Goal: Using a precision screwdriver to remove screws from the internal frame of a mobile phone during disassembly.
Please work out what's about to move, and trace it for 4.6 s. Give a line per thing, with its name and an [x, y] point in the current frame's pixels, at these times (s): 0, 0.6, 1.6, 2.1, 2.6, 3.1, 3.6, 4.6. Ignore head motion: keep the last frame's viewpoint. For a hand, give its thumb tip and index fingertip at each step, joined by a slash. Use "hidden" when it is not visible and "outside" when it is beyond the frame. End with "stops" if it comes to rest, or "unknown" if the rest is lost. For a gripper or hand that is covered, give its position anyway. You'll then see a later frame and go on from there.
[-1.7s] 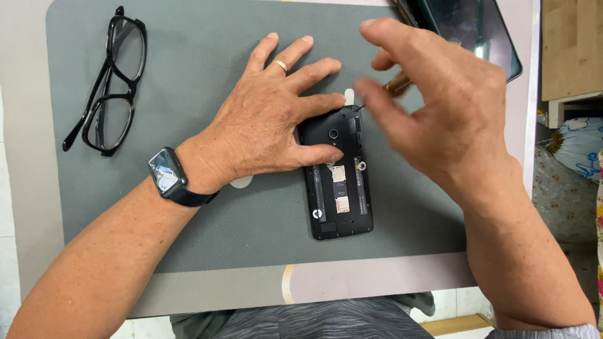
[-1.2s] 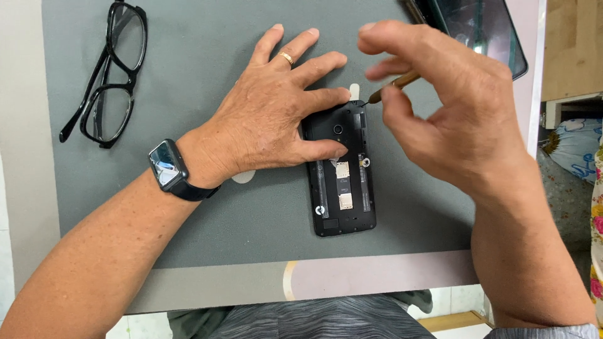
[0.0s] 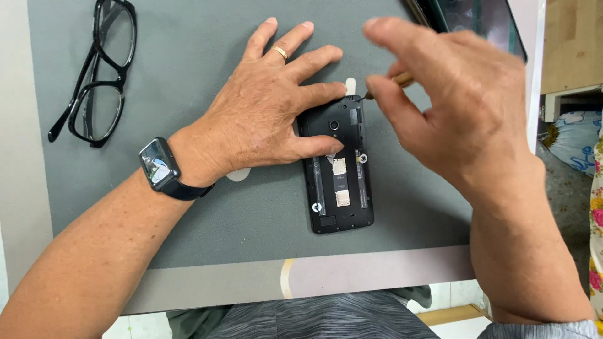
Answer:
right hand: [377, 72]/[374, 30] [379, 69]/[371, 31] [400, 87]/[361, 34] [398, 81]/[369, 37] [395, 87]/[369, 43] [397, 85]/[364, 43] [390, 86]/[374, 23] [373, 76]/[385, 32]

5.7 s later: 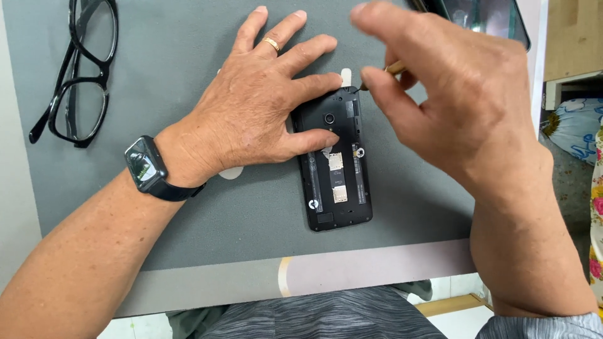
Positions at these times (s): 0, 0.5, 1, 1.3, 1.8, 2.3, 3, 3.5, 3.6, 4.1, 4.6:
gold precision screwdriver: [396, 69] [401, 67] [395, 74] [393, 75] [379, 72] [374, 74] [384, 73] [377, 81] stops
left hand: [334, 141]/[341, 84] [323, 148]/[331, 87] [322, 148]/[332, 88] [323, 149]/[332, 87] [322, 148]/[330, 89] [323, 149]/[328, 87] [323, 150]/[330, 88] [321, 149]/[328, 87] [323, 149]/[329, 86] [311, 148]/[323, 90] [302, 144]/[311, 83]
right hand: [377, 66]/[362, 17] [390, 72]/[373, 12] [366, 69]/[367, 20] [367, 70]/[365, 24] [382, 82]/[341, 18] [341, 81]/[334, 33] [361, 69]/[350, 21] [366, 74]/[347, 36] [365, 86]/[351, 21] [375, 82]/[345, 26] [384, 77]/[340, 33]

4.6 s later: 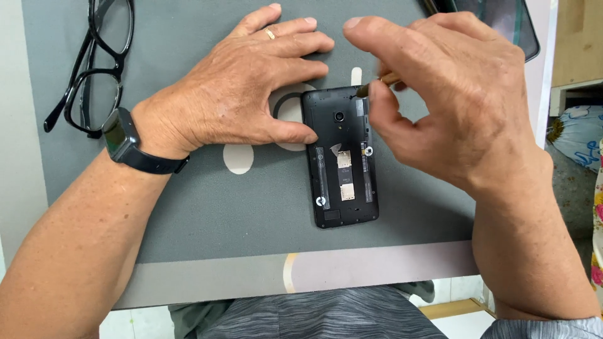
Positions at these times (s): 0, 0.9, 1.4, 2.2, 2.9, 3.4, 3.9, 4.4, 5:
left hand: [311, 141]/[321, 80] [309, 144]/[323, 94] stops
right hand: [395, 75]/[355, 30] [372, 78]/[357, 33] [376, 66]/[363, 27] [392, 84]/[348, 28] [390, 79]/[364, 16] [387, 79]/[353, 27] [379, 80]/[339, 53] [369, 69]/[360, 29] [381, 69]/[356, 32]

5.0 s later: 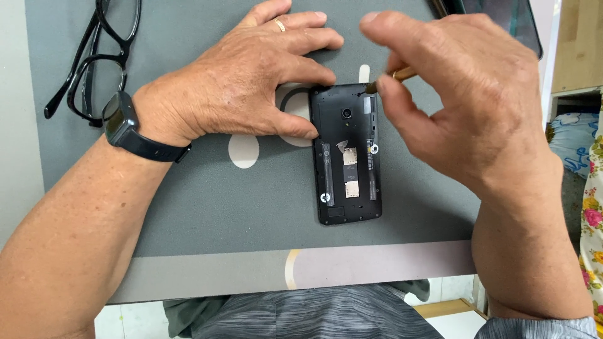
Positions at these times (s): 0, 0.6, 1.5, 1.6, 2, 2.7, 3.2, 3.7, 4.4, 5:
left hand: [309, 137]/[329, 95] [311, 138]/[327, 95] [310, 140]/[328, 95] [309, 137]/[326, 97] [318, 132]/[321, 44] [316, 136]/[336, 27] [313, 127]/[325, 45] stops
right hand: [394, 67]/[372, 28] [388, 68]/[378, 24] [376, 61]/[384, 25] [391, 59]/[385, 20] [406, 67]/[384, 19] [384, 72]/[374, 32] [392, 67]/[373, 38] [384, 61]/[379, 26] [386, 57]/[388, 29] [392, 66]/[371, 36]

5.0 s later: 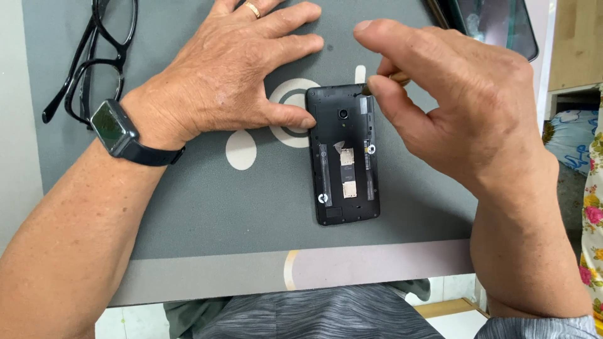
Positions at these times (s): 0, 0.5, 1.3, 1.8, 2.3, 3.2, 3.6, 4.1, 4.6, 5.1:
gold precision screwdriver: [399, 79] [400, 74] [410, 68] [394, 78] [407, 70] [371, 80] [366, 82] [346, 73] [361, 86] [327, 100]
left hand: [308, 127]/[318, 49] [307, 127]/[319, 48] [308, 128]/[319, 49] [309, 128]/[318, 51] [310, 127]/[318, 50] [308, 126]/[318, 52] [307, 123]/[317, 48] [307, 130]/[317, 50] [324, 142]/[332, 44] [318, 141]/[333, 46]
right hand: [386, 65]/[365, 35] [392, 73]/[373, 23] [389, 57]/[384, 15] [404, 84]/[356, 37] [387, 57]/[374, 25] [350, 63]/[352, 34] [345, 62]/[340, 38] [314, 40]/[299, 32] [345, 62]/[316, 53] [344, 91]/[276, 67]

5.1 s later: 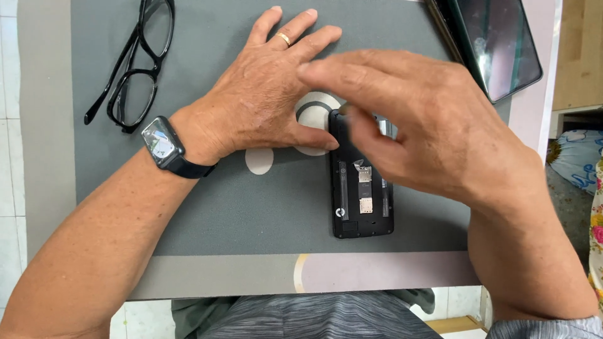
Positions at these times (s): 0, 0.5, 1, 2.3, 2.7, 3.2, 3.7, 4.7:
gold precision screwdriver: [347, 111] [351, 106] [356, 102] [365, 97] [371, 101] [352, 106] [356, 104] [364, 99]
left hand: [332, 149]/[350, 62] [331, 148]/[346, 70] [329, 149]/[349, 63] [330, 147]/[337, 76] [328, 147]/[343, 71] [332, 149]/[348, 68] [333, 148]/[342, 63] [331, 146]/[345, 68]
right hand: [362, 104]/[303, 81] [352, 90]/[311, 92] [357, 102]/[312, 63] [350, 92]/[325, 45] [352, 78]/[346, 63] [373, 93]/[316, 68] [358, 96]/[316, 77] [350, 88]/[331, 58]

